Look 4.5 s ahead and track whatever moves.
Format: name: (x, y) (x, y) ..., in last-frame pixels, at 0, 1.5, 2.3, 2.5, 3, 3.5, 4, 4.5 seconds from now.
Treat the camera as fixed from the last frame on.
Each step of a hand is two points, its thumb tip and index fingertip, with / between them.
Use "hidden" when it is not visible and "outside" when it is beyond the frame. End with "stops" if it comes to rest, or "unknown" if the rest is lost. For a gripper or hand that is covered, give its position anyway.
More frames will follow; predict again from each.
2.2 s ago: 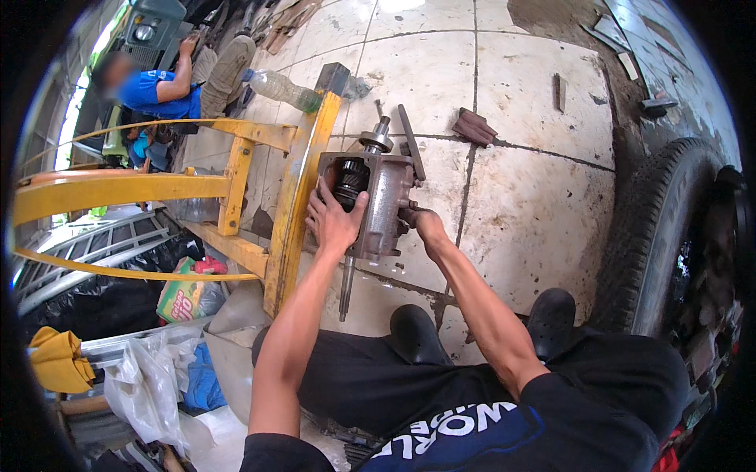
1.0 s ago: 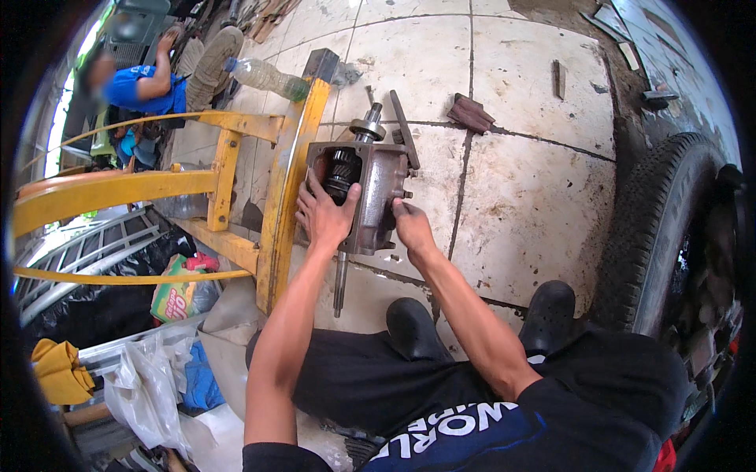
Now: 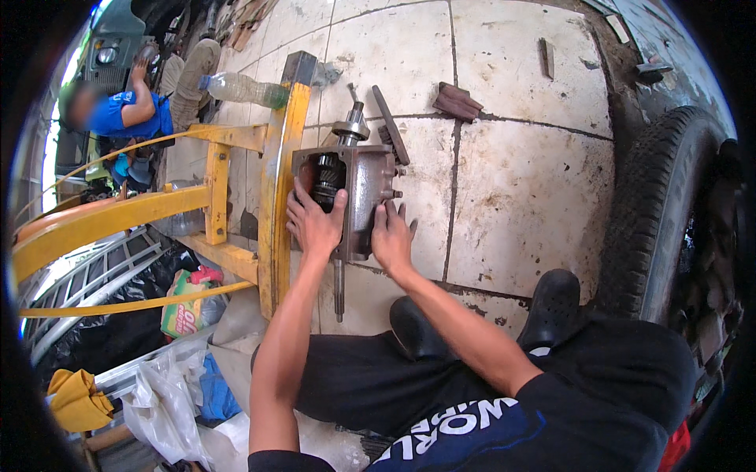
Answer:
metal gearbox housing with shafts: (345, 201) (348, 200) (350, 198) (351, 188) (354, 183) (349, 183) (351, 186) (337, 203)
small folded piece of sandpaper: hidden hidden hidden hidden hidden (409, 194) (406, 199) (450, 173)
left hand: (343, 193)/(292, 180) (346, 189)/(294, 177) (351, 189)/(296, 178) (357, 185)/(301, 175) (361, 181)/(305, 170) (363, 180)/(307, 170) (360, 181)/(306, 170) (344, 186)/(292, 167)
right hand: (379, 208)/(385, 200) (389, 207)/(388, 199) (393, 201)/(384, 210) (394, 201)/(386, 209) (404, 193)/(393, 192) (416, 191)/(400, 187) (411, 195)/(396, 195) (464, 171)/(441, 164)

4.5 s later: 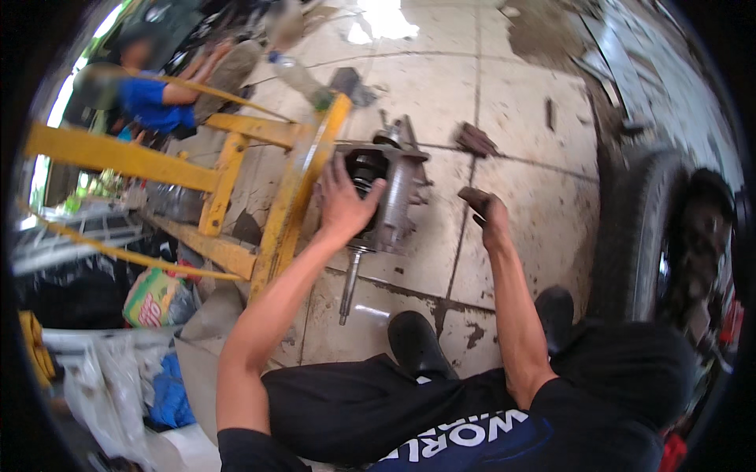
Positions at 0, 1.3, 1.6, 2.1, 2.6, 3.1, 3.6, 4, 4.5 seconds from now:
metal gearbox housing with shafts: (376, 197) (400, 193) (378, 199) (382, 198) (376, 196) (376, 196) (376, 196) (374, 195) (379, 201)
small folded piece of sandpaper: (471, 197) (437, 207) (422, 212) (429, 210) (461, 177) (462, 143) (459, 137) (429, 149) (424, 175)
left hand: (386, 183)/(340, 155) (391, 234)/(356, 181) (376, 214)/(330, 170) (390, 215)/(332, 171) (314, 171)/(309, 181) (310, 157)/(324, 163) (350, 170)/(360, 175) (340, 243)/(343, 253) (385, 267)/(343, 250)
right hand: (484, 197)/(464, 189) (448, 214)/(436, 212) (433, 222)/(422, 220) (437, 220)/(431, 217) (452, 194)/(451, 190) (465, 160)/(473, 166) (451, 153)/(454, 138) (436, 162)/(432, 150) (440, 195)/(439, 178)

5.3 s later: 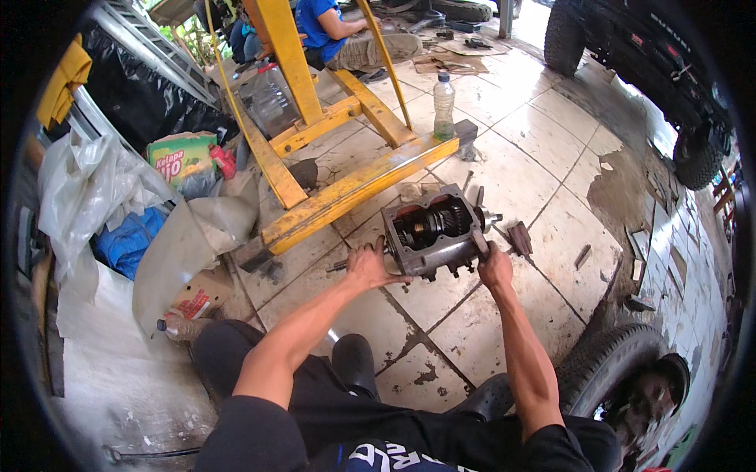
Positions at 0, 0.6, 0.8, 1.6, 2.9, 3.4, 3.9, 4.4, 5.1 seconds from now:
metal gearbox housing with shafts: (433, 232) (436, 246) (432, 248) (422, 228) (421, 238) (432, 238) (435, 239) (443, 237) (426, 238)
small folded piece of sandpaper: (481, 241) (493, 272) (488, 273) (474, 214) (504, 256) (485, 248) (460, 232) (461, 239) (472, 233)
left hand: (410, 283)/(378, 237) (426, 295)/(389, 236) (423, 295)/(385, 236) (409, 250)/(370, 212) (409, 256)/(365, 247) (423, 254)/(388, 263) (445, 208)/(430, 174) (448, 207)/(442, 180) (429, 209)/(416, 178)
right hand: (483, 259)/(487, 248) (488, 270)/(493, 268) (484, 268)/(486, 267) (468, 224)/(478, 214) (497, 248)/(491, 262) (487, 253)/(479, 254) (464, 240)/(468, 232) (459, 251)/(458, 240) (475, 237)/(475, 233)

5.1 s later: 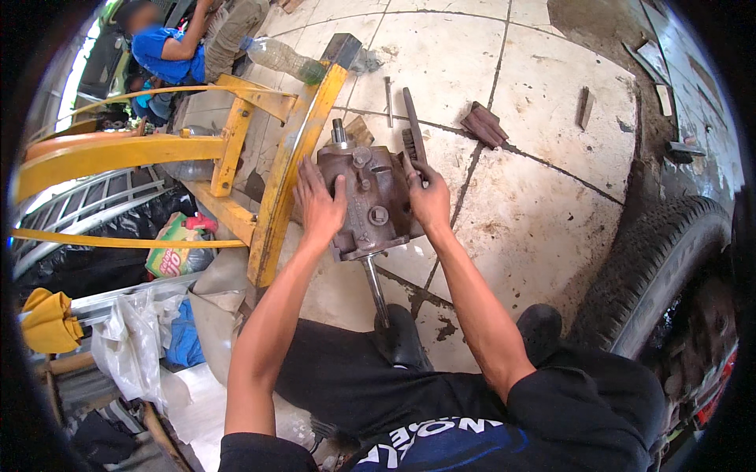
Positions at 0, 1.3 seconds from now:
small folded piece of sandpaper: (408, 165) (379, 187)
left hand: (340, 176)/(305, 156) (353, 188)/(314, 161)
right hand: (411, 170)/(414, 160) (390, 200)/(377, 186)

